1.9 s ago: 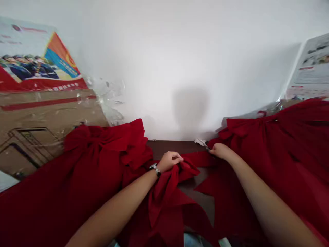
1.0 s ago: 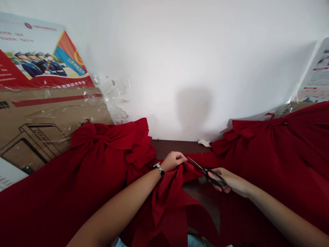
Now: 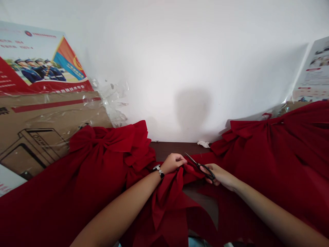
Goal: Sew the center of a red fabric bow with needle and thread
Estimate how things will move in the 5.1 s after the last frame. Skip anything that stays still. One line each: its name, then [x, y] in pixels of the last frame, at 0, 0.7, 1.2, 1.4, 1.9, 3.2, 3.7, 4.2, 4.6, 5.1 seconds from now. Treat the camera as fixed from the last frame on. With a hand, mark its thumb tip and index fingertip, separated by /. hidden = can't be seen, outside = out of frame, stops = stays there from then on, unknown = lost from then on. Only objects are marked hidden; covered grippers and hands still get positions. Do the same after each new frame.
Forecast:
red fabric bow: [174, 187] [174, 187] [174, 187] [174, 187] [174, 187] [175, 184] [178, 180] [178, 176] [178, 175] [179, 173]
black-handled scissors: [202, 168] [203, 168] [205, 170] [205, 170] [205, 169] [212, 167] stops
right hand: [198, 167]/[203, 175] [199, 166]/[206, 174] [202, 167]/[209, 175] [202, 167]/[209, 176] [203, 167]/[209, 176] [183, 154]/[183, 155] [186, 150]/[187, 156] [184, 151]/[185, 158] stops

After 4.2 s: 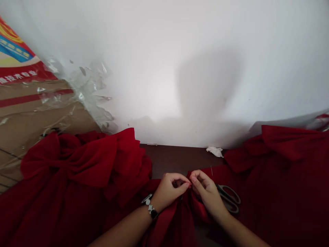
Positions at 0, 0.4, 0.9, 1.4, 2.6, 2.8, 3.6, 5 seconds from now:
red fabric bow: [181, 216] [181, 215] [183, 210] [179, 217] [177, 223] [179, 228] [180, 229] [183, 232]
right hand: [191, 177]/[191, 183] [191, 176]/[191, 182] [190, 177]/[189, 180] [189, 179]/[190, 184] [190, 184]/[190, 182] [190, 185]/[192, 181] [191, 185]/[192, 182] [194, 187]/[195, 190]

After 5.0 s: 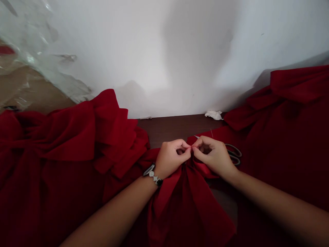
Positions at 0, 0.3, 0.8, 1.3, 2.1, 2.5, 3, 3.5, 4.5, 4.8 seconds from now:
left hand: [190, 150]/[192, 153] [190, 149]/[191, 152] [189, 149]/[190, 152] [190, 149]/[189, 152] [189, 149]/[190, 152] [190, 149]/[190, 150] [190, 149]/[189, 151] [190, 149]/[190, 151] [190, 148]/[190, 149] [190, 146]/[189, 147]

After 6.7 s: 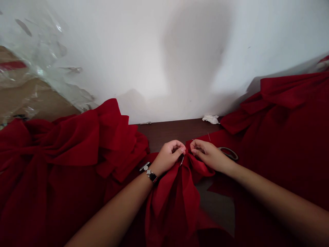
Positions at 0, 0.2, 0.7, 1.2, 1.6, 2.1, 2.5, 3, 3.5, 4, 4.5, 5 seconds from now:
right hand: [191, 151]/[193, 153] [192, 150]/[193, 153] [188, 150]/[191, 151] [188, 151]/[187, 147] [189, 149]/[191, 151] [189, 151]/[191, 155] [189, 154]/[191, 156] [192, 153]/[191, 152] [194, 151]/[193, 151] [194, 148]/[193, 148] [188, 151]/[188, 150] [188, 150]/[189, 152]

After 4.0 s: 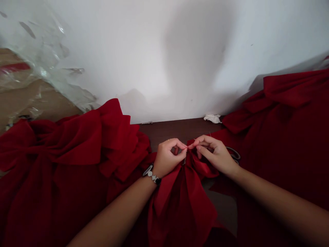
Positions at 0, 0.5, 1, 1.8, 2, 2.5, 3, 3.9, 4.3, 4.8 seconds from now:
left hand: [185, 149]/[185, 152] [188, 150]/[185, 152] [188, 150]/[186, 153] [186, 146]/[181, 148] [187, 146]/[186, 144] [189, 150]/[190, 148] [189, 150]/[192, 149] [187, 151]/[189, 151] [187, 152]/[187, 152] [188, 148]/[186, 148]
right hand: [196, 147]/[194, 147] [189, 151]/[189, 149] [190, 149]/[191, 151] [197, 141]/[196, 145] [197, 142]/[196, 145] [195, 143]/[195, 146] [195, 143]/[195, 145] [197, 140]/[199, 143] stops

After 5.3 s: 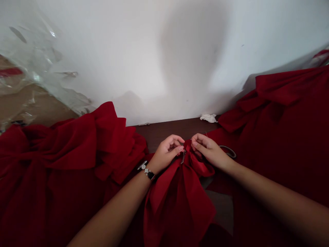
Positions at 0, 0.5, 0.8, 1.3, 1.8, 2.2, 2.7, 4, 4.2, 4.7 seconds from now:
left hand: [184, 147]/[183, 143] [182, 144]/[177, 145] [186, 143]/[180, 141] [186, 143]/[178, 129] [187, 145]/[180, 129] [190, 148]/[187, 141] [191, 147]/[187, 143] [190, 146]/[189, 147] [190, 146]/[188, 148] [189, 149]/[185, 148]
right hand: [191, 141]/[194, 146] [189, 145]/[193, 149] [188, 145]/[191, 149] [190, 145]/[186, 138] [185, 147]/[186, 150] [188, 144]/[190, 148] [192, 141]/[194, 137] [190, 145]/[190, 148] [191, 145]/[192, 150] [190, 149]/[191, 153]

